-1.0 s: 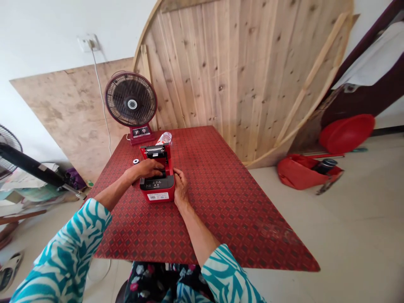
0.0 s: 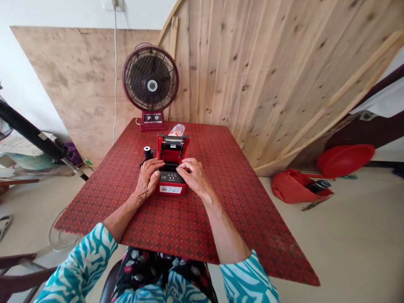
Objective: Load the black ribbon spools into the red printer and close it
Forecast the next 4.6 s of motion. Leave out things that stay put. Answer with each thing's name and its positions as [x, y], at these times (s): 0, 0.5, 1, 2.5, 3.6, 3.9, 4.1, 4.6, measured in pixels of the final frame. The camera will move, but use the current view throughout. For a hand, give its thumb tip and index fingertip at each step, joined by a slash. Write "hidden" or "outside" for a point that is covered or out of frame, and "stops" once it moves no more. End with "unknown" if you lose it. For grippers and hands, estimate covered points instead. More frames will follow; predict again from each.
left hand: [158, 172]/[165, 165] [148, 152]/[154, 143] [151, 135]/[158, 131] [159, 164]/[157, 152] [156, 169]/[155, 156] stops
right hand: [178, 168]/[177, 170] [178, 172]/[175, 174] [180, 178]/[177, 179] [185, 165]/[187, 157] [188, 168]/[184, 164] stops

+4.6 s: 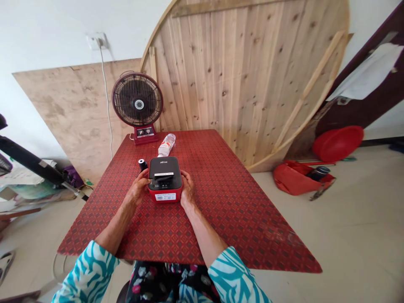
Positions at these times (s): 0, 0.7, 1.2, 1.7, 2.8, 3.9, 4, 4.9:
black ribbon spool with white core: hidden [165, 175] [165, 175] [160, 174] [134, 169] stops
black ribbon spool with white core: [142, 164] [142, 164] [142, 164] [142, 164] [142, 164] [157, 168] [164, 168] [163, 173]
left hand: [151, 182]/[152, 169] [150, 181]/[150, 171] [154, 173]/[156, 164] [162, 174]/[167, 172] [133, 167]/[135, 162] [156, 171]/[160, 163] [164, 173]/[166, 165] [167, 169]/[169, 169]

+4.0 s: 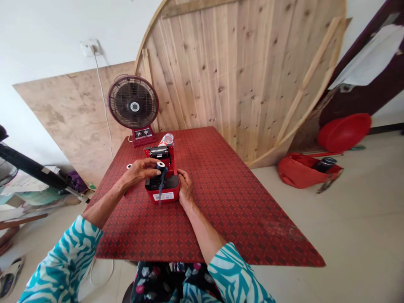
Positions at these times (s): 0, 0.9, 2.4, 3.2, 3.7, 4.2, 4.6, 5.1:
left hand: [160, 173]/[162, 165] [164, 169]/[166, 169] [159, 192]/[162, 191] [148, 172]/[148, 163] [150, 174]/[148, 164] [148, 182]/[149, 165] [149, 182]/[149, 166] [149, 183]/[152, 169]
right hand: [179, 175]/[175, 171] [179, 175]/[176, 171] [175, 150]/[174, 150] [176, 168]/[176, 163] [176, 168]/[176, 163] [179, 172]/[178, 170] stops

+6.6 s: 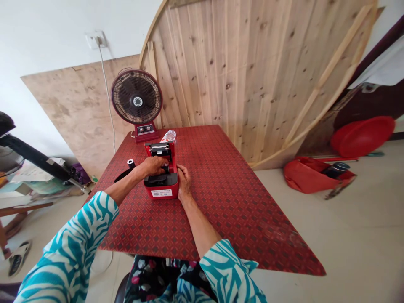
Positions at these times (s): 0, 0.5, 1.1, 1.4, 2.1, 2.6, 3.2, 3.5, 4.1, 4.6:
black ribbon spool with white core: [131, 165] [131, 165] [131, 165] [131, 165] [146, 165] [160, 164] [152, 165] [161, 166] [160, 172] [160, 171]
black ribbon spool with white core: [160, 169] [144, 154] [144, 161] stops
left hand: [162, 172]/[167, 169] [143, 158]/[149, 149] [145, 161]/[145, 157] [129, 166]/[129, 160] [145, 170]/[144, 162] [161, 168]/[163, 163] [154, 166]/[162, 162] [160, 170]/[164, 164] [163, 172]/[167, 170] [162, 182]/[164, 175]

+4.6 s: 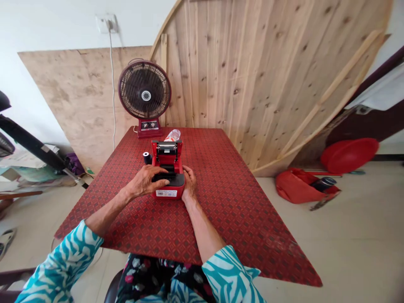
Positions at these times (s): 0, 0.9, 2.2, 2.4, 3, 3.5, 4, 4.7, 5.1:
black ribbon spool with white core: [166, 170] hidden hidden hidden [166, 170] [166, 170] [165, 167] [140, 153] [132, 165]
left hand: [168, 182]/[169, 174] [157, 173]/[159, 171] [150, 173]/[149, 164] [151, 173]/[149, 164] [153, 175]/[152, 166] [159, 169]/[161, 164] [166, 172]/[169, 171] [141, 158]/[139, 149] [135, 164]/[136, 157]

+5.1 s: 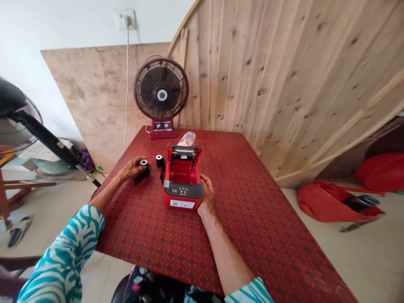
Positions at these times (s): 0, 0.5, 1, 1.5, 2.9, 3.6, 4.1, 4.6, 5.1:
black ribbon spool with white core: [160, 161] [159, 158] [154, 160] [189, 170] [184, 174] [187, 179] [187, 181] [183, 180] hidden
left hand: [146, 165]/[147, 157] [156, 161]/[161, 157] [153, 162]/[152, 155] [184, 167]/[183, 164] [182, 174]/[186, 174] [180, 177]/[180, 179] [182, 193]/[181, 193] [178, 199]/[182, 195] [171, 187]/[175, 182]

